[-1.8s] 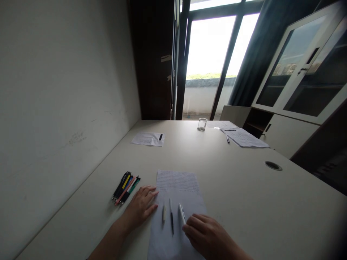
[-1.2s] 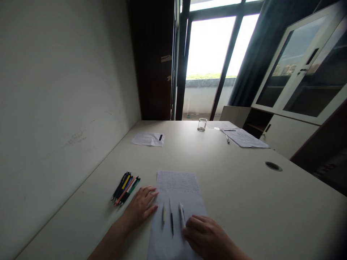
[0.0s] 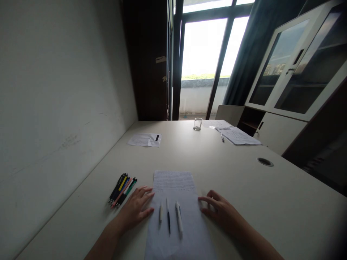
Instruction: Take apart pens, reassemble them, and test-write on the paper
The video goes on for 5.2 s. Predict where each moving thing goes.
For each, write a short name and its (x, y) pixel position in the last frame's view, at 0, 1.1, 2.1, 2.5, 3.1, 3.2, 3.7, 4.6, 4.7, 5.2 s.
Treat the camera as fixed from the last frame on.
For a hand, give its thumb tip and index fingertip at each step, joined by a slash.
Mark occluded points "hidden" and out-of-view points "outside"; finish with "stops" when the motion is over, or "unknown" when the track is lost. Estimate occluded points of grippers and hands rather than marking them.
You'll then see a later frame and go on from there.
white pen barrel with clip: (179, 218) (179, 218) (182, 209) (173, 205) (160, 208) (158, 204) (156, 201) stops
thin pen ink refill: (169, 217) (169, 217) (169, 217) (169, 217) (169, 217) (169, 217) (172, 219) (177, 215) (173, 216) (173, 213)
left hand: (152, 209)/(156, 194) (152, 208)/(156, 196) (153, 208)/(156, 196) (155, 206)/(158, 197) (159, 210)/(161, 209) (156, 205)/(158, 206) stops
right hand: (204, 209)/(199, 200) (188, 223)/(181, 214) (190, 221)/(182, 212) (183, 211)/(182, 213) (174, 223)/(167, 210) (175, 222)/(166, 209) (173, 227)/(171, 227) (176, 226)/(170, 227) (177, 226)/(171, 226) (184, 224)/(177, 219)

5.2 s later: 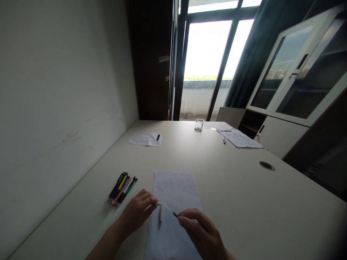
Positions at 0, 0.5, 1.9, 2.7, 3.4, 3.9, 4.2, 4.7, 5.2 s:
white pen barrel with clip: (156, 203) (157, 205) (161, 210) (160, 207) (154, 198) (154, 198) (154, 198) stops
thin pen ink refill: (175, 214) (173, 216) (170, 210) (169, 207) (163, 195) (163, 195) (164, 196) (164, 197) (165, 200)
short white pen tip section: (160, 215) (160, 215) (160, 215) (160, 215) (160, 215) (164, 215) (185, 195) (185, 194) (181, 198)
left hand: (156, 205)/(159, 205) (157, 207)/(160, 206) (160, 212)/(164, 210) (158, 210)/(161, 208) (154, 201)/(156, 200) stops
right hand: (186, 226)/(179, 221) (183, 225)/(177, 222) (178, 216)/(176, 209) (180, 214)/(179, 207) (171, 224)/(161, 214) (168, 215)/(169, 219) (185, 197)/(186, 197) (188, 196)/(187, 195) (183, 200)/(183, 199)

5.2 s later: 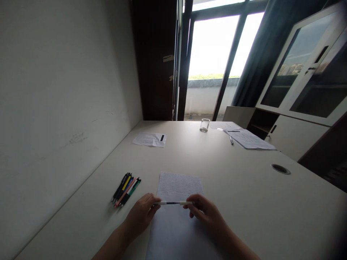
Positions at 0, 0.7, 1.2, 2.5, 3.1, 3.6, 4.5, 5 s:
white pen barrel with clip: (160, 203) (163, 207) stops
short white pen tip section: (186, 203) (181, 207) (178, 211) stops
left hand: (157, 206)/(162, 205) (161, 209)/(164, 208) stops
right hand: (188, 204)/(189, 203) (183, 211)/(182, 207) (182, 210)/(183, 216) (182, 211)/(181, 210) (182, 211)/(181, 211) (182, 212)/(181, 211) (181, 215)/(182, 209) (182, 215)/(181, 210)

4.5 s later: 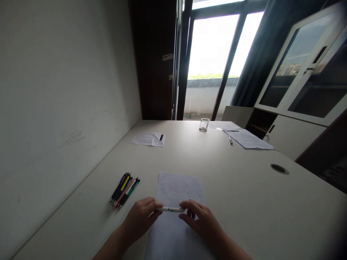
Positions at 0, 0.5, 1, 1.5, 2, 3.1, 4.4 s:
right hand: (181, 215)/(181, 210) (181, 216)/(180, 210) (181, 215)/(180, 212) (180, 214)/(181, 215) (180, 215)/(180, 216) (181, 214)/(184, 223) (180, 217)/(181, 218)

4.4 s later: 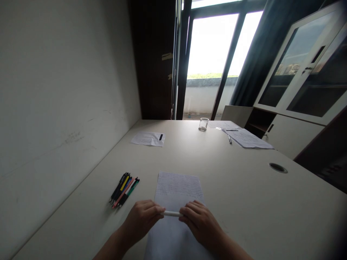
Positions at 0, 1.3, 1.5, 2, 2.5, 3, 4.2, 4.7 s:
white pen barrel with clip: (165, 213) (165, 212) (167, 211) (198, 201) (202, 194) (201, 192) (206, 191) (202, 195)
short white pen tip section: (176, 214) (175, 215) (177, 215) (192, 212) (192, 216) (192, 214) (193, 208) (182, 190)
left hand: (164, 216)/(166, 213) (162, 211)/(160, 209) (162, 214)/(161, 209) (160, 207)/(160, 207) (159, 206)/(160, 207) (159, 206)/(160, 207) (160, 207)/(163, 207) (165, 218)/(173, 208)
right hand: (180, 216)/(181, 218) (180, 220)/(175, 214) (181, 218)/(173, 210) (193, 208)/(201, 188) (197, 198)/(204, 182) (197, 195)/(206, 178) (197, 192)/(199, 190) (187, 185)/(181, 190)

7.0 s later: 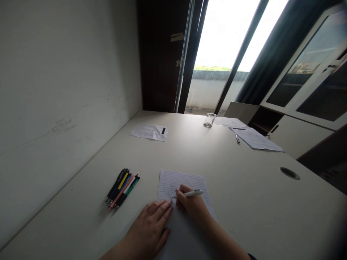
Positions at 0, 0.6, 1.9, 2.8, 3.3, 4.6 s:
white pen barrel with clip: (194, 193) (194, 194) (206, 186) (228, 192) (234, 199) (236, 201)
short white pen tip section: (176, 197) (176, 197) (203, 210) (228, 209) (240, 209) (239, 210)
left hand: (166, 229)/(176, 209) (166, 229)/(175, 208) (166, 230)/(176, 211) (166, 229)/(176, 212) (167, 229)/(177, 213) (141, 193)/(143, 192)
right hand: (176, 190)/(179, 199) (176, 190)/(179, 199) (198, 185)/(207, 172) (226, 197)/(226, 185) (234, 202)/(230, 190) (218, 216)/(216, 221)

